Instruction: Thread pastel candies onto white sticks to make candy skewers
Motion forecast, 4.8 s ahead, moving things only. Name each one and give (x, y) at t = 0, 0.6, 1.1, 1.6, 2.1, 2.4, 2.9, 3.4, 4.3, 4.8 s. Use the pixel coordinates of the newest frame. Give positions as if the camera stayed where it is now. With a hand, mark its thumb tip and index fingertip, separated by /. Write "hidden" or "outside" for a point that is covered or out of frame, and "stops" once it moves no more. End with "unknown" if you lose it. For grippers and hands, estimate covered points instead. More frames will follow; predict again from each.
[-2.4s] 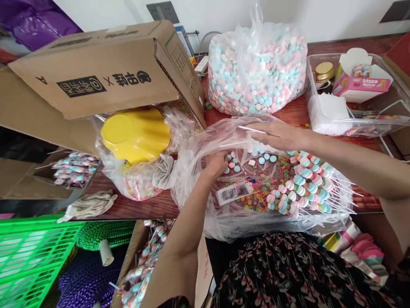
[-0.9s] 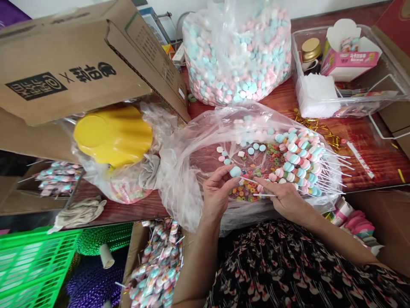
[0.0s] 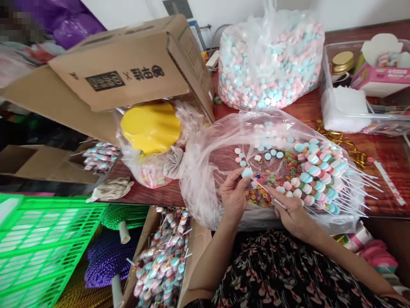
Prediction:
white stick: (264, 189) (266, 193) (268, 190) (280, 195) (331, 182) (329, 183) (319, 179) (292, 185) (290, 188) (325, 181)
white stick: (279, 204) (282, 210) (283, 211) (293, 212) (364, 208) (358, 212) (339, 209) (303, 208) (301, 212) (339, 209)
blue macaron-shaped candy: (247, 173) (254, 173) (259, 175) (273, 183) (335, 181) (332, 184) (324, 183) (299, 188) (296, 192) (329, 184)
left hand: (250, 178)/(243, 171) (252, 180)/(254, 173) (258, 182)/(258, 173) (274, 192)/(275, 181) (278, 166)/(280, 168) (287, 165)/(291, 164) (288, 165)/(289, 165) (282, 177)/(280, 175) (277, 178)/(276, 176) (291, 170)/(294, 171)
right hand: (275, 203)/(264, 186) (276, 208)/(262, 188) (281, 207)/(266, 187) (285, 204)/(272, 195) (337, 193)/(330, 203) (334, 196)/(329, 206) (329, 195)/(318, 190) (313, 203)/(302, 195) (313, 205)/(300, 200) (333, 197)/(324, 188)

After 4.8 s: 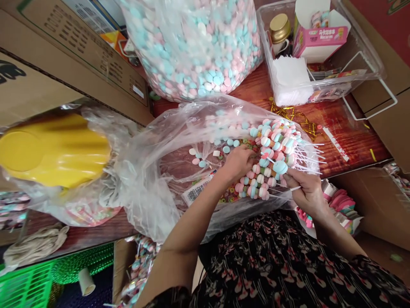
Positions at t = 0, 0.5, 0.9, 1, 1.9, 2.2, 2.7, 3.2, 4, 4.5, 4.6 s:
white stick: (277, 165) (252, 175) (248, 179) (250, 181) (242, 185) (242, 185) (245, 186) (269, 173) (269, 176) stops
white stick: (291, 190) (269, 197) (264, 202) (264, 206) (262, 212) (264, 209) (259, 204) (280, 196) (279, 199) stops
blue macaron-shaped candy: (280, 168) (259, 179) (256, 182) (256, 186) (254, 191) (253, 190) (255, 188) (272, 176) (271, 179) stops
small red candy ring: (241, 174) (251, 175) (248, 176) hidden hidden hidden hidden hidden hidden hidden hidden
small green candy ring: hidden (233, 170) (230, 174) (232, 174) (233, 182) (230, 183) hidden hidden hidden hidden hidden
left hand: (251, 160)/(254, 160) (232, 173)/(225, 169) (230, 178)/(222, 173) (233, 180)/(225, 170) (234, 187)/(231, 182) (227, 188)/(218, 173) (250, 192)/(258, 188) (220, 152)/(227, 151) (229, 147)/(238, 141) (238, 153)/(245, 149) (239, 150)/(243, 142)
right hand: (285, 179)/(277, 172) (270, 188)/(261, 183) (269, 192)/(259, 186) (270, 194)/(259, 190) (271, 197)/(262, 197) (265, 196)/(256, 194) (261, 194)/(254, 200) (276, 183)/(265, 176) (276, 186)/(266, 180) stops

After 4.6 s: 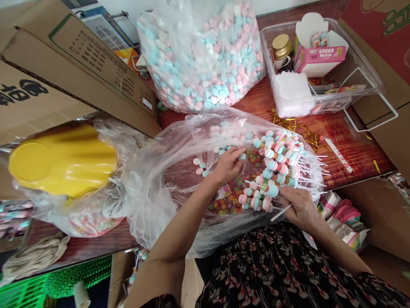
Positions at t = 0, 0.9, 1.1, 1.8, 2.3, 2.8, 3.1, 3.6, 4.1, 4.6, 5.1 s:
white stick: (270, 189) (245, 195) (244, 197) (241, 199) (249, 200) (279, 176) (281, 179) (245, 184) (247, 186) (250, 186) (254, 187)
white stick: (281, 213) (256, 220) (254, 223) (250, 223) (252, 220) (300, 205) (300, 205) (258, 205) (264, 208) (261, 208) (269, 208)
blue macaron-shaped candy: (273, 191) (252, 198) (249, 199) (245, 202) (249, 200) (285, 182) (287, 183) (253, 186) (255, 189) (256, 189) (262, 191)
blue macaron-shaped candy: (243, 156) (224, 185) (221, 185) (231, 190) (240, 194) (273, 171) (275, 174) (240, 181) (241, 183) (244, 183) (254, 188)
small green candy ring: hidden hidden hidden hidden hidden hidden hidden (220, 173) (221, 180) (237, 183) (248, 186)
left hand: (244, 160)/(247, 152) (227, 190)/(223, 183) (228, 191)/(227, 186) unknown
right hand: (278, 197)/(269, 193) (262, 205)/(258, 208) (258, 206)/(255, 211) (255, 208)/(251, 214) (256, 208)/(250, 214) (287, 191)/(279, 186) (289, 193)/(280, 187) (262, 194)/(259, 197) (261, 195)/(255, 197) (267, 196)/(258, 195) (266, 198)/(258, 201)

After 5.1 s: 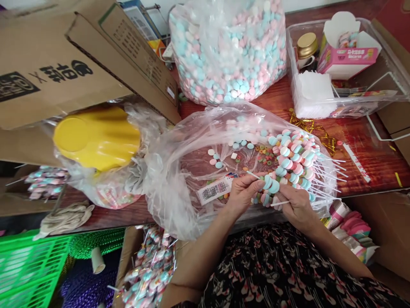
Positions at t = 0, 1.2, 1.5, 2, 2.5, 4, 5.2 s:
white stick: (266, 181) (262, 187) (258, 189) (253, 185) (254, 189) (245, 187) (263, 187)
white stick: (280, 204) (278, 211) (274, 214) (261, 209) (265, 214) (251, 216) (269, 208)
blue macaron-shaped candy: (274, 187) (269, 191) (265, 193) (259, 189) (262, 192) (250, 191) (267, 189)
blue macaron-shaped candy: (267, 182) (260, 186) (255, 188) (248, 183) (250, 186) (239, 184) (255, 182)
pink macaron-shaped candy: hidden hidden (213, 156) (232, 172) (227, 174) (226, 173) (246, 176)
small green candy ring: (262, 180) (251, 183) (247, 186) (241, 182) (243, 184) (234, 180) hidden
left hand: (265, 183)/(268, 178) (215, 152)/(214, 154) (213, 156)/(215, 158) (233, 179)/(229, 168) (230, 180)/(226, 171) (229, 177)/(222, 172) (250, 185)/(251, 174)
right hand: (278, 194)/(269, 195) (275, 197)/(269, 198) (272, 199)/(267, 202) (267, 195)/(261, 197) (271, 199)/(266, 204) (258, 200)/(252, 201) (277, 198)/(272, 204)

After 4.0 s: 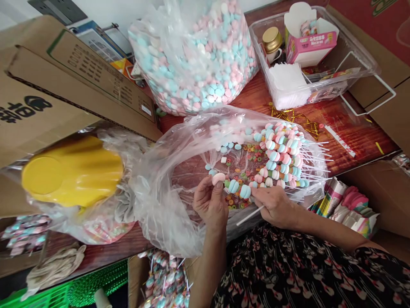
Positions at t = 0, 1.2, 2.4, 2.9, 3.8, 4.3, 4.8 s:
white stick: (240, 189) (258, 185) (267, 188) stops
white stick: (250, 216) (266, 204) (284, 199) (286, 198) hidden hidden hidden
blue macaron-shaped candy: (245, 192) (261, 186) (267, 187) stops
blue macaron-shaped candy: (234, 187) (249, 182) (258, 186) stops
pink macaron-shaped candy: (218, 179) (239, 178) (248, 183) stops
left hand: (221, 182)/(212, 179) (243, 186)/(242, 175) (226, 183)/(230, 177) (226, 163)/(231, 163) (210, 174)/(211, 175) (208, 178)/(210, 177) (207, 175)/(207, 176)
right hand: (254, 198)/(249, 200) (272, 192)/(268, 199) (299, 187)/(282, 181) (290, 188)/(279, 179) (289, 190)/(272, 187) (285, 193)/(269, 191) (279, 191)/(262, 185)

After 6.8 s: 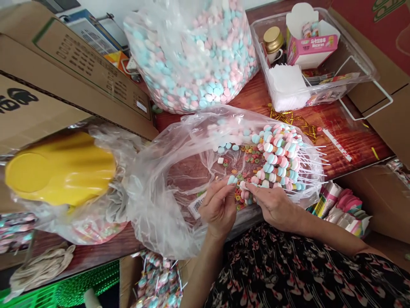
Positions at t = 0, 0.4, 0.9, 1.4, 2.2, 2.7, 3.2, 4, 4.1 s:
white stick: (247, 190) (241, 196) (257, 192) (287, 176) (253, 184) (244, 188) (242, 188) (270, 176) (264, 174)
blue macaron-shaped candy: (232, 180) (225, 186) (251, 187) (287, 175) (257, 185) (249, 189) (247, 189) (273, 176) (268, 175)
small orange candy ring: hidden hidden hidden hidden (236, 180) (227, 183) (229, 185) hidden hidden
left hand: (234, 188)/(234, 186) (230, 191)/(221, 185) (247, 196)/(247, 188) (251, 161)/(253, 160) (241, 184)/(234, 180) (226, 189)/(224, 189) (231, 190)/(223, 182) (234, 172)/(238, 173) (236, 171)/(237, 171)
right hand: (257, 198)/(241, 183) (250, 205)/(236, 191) (260, 195)/(254, 202) (290, 183)/(280, 178) (270, 192)/(259, 185) (259, 197)/(252, 199) (258, 195)/(253, 199) (278, 183)/(267, 178) (277, 185)/(265, 178)

